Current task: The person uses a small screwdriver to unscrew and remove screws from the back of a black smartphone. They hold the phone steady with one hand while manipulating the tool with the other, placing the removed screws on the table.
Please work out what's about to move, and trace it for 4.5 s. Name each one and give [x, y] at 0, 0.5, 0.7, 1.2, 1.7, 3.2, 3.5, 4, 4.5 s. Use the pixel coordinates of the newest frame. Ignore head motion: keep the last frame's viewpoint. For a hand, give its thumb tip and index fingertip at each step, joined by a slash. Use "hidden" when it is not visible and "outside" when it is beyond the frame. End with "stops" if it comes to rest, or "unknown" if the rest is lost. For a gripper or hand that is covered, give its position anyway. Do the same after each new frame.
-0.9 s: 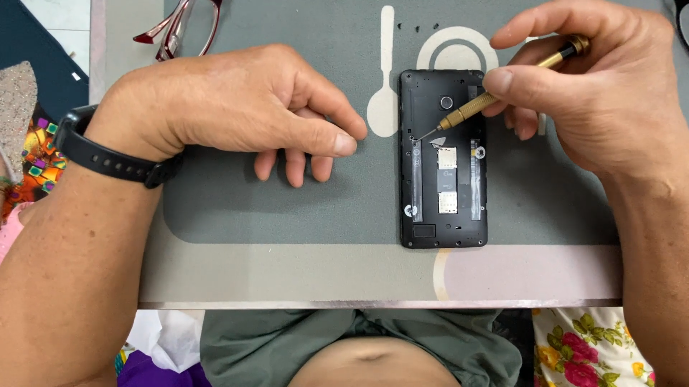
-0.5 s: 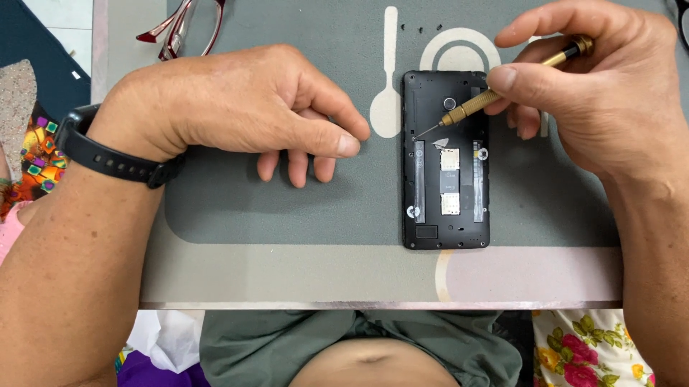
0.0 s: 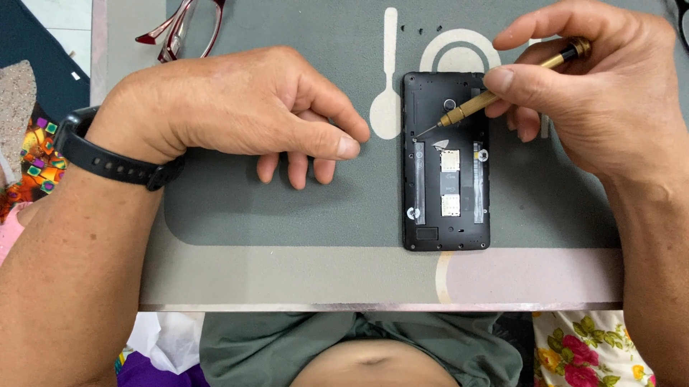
small gold precision screwdriver: [503, 90] [506, 89] [506, 89] [508, 90] [507, 92] [463, 101] [458, 110] [451, 125] [461, 97]
left hand: [349, 153]/[368, 157] [349, 153]/[368, 157] [349, 153]/[368, 157] [348, 153]/[367, 157] [348, 154]/[367, 158] [349, 150]/[367, 157] [348, 151]/[370, 157] [349, 148]/[367, 157] [353, 128]/[341, 167]
right hand: [482, 74]/[500, 46] [486, 76]/[504, 40] [488, 77]/[504, 39] [492, 83]/[506, 37] [491, 88]/[505, 38] [428, 90]/[409, 76] [421, 91]/[409, 78] [424, 101]/[386, 91] [424, 88]/[405, 83]

